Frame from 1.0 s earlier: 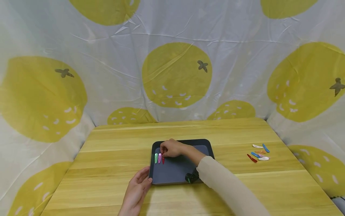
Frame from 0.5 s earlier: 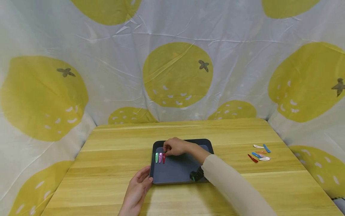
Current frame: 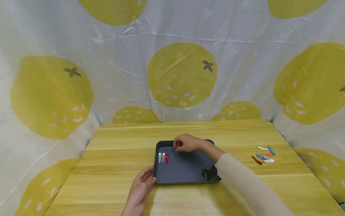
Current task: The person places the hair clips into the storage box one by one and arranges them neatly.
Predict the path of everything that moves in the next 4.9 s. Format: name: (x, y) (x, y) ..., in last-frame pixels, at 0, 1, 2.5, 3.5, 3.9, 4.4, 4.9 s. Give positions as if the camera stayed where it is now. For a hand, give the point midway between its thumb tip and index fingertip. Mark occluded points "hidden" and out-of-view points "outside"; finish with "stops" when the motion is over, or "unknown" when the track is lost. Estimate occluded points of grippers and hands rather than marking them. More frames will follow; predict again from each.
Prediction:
red hair clip: (257, 160) (257, 160) (257, 160) (257, 160) (256, 158) (250, 154) (236, 140)
right hand: (172, 150) (188, 147) (223, 141) (246, 152) (250, 158) (246, 155) (234, 142)

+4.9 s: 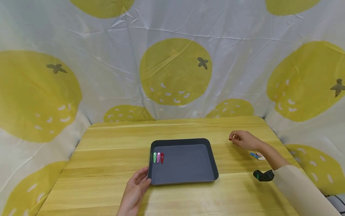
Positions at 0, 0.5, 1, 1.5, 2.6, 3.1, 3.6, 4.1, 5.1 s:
red hair clip: (231, 139) (219, 137) (209, 139) (200, 143) (179, 150) (170, 155) (166, 158) stops
right hand: (228, 141) (215, 139) (206, 140) (195, 141) (174, 150) (164, 154) (161, 156) stops

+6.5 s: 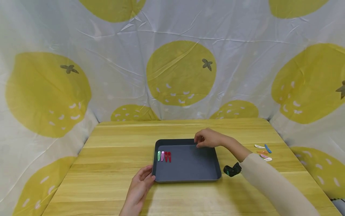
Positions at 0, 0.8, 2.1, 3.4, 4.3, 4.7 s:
blue hair clip: hidden hidden (258, 156) (257, 155) (234, 145) (223, 142)
right hand: (192, 145) (208, 143) (242, 148) (247, 153) (232, 145) (222, 143)

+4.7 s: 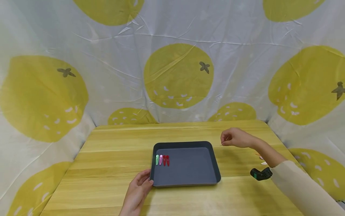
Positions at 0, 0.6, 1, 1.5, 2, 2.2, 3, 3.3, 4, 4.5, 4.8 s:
blue hair clip: (222, 144) (206, 143) (198, 148) (187, 152) (175, 159) (172, 160) stops
right hand: (220, 145) (203, 145) (193, 146) (184, 150) (172, 157) (169, 158) (166, 159) (167, 158) (166, 158) (167, 158) (169, 155)

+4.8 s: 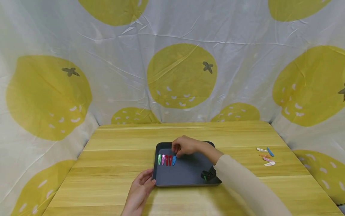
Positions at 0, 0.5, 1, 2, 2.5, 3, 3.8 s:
right hand: (172, 155) (182, 151) (195, 147) (221, 144) (236, 144) (249, 148) (270, 165)

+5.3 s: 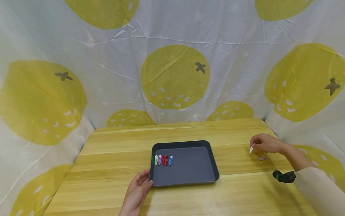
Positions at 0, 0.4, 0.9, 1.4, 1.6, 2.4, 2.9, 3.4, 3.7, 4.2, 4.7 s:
white hair clip: (252, 148) (242, 142) (227, 141) (209, 142) (204, 145) (186, 154) (179, 158) (176, 158) (176, 158) (174, 161) (174, 160)
right hand: (249, 148) (238, 141) (222, 140) (204, 142) (199, 143) (180, 153) (173, 157) (171, 158) stops

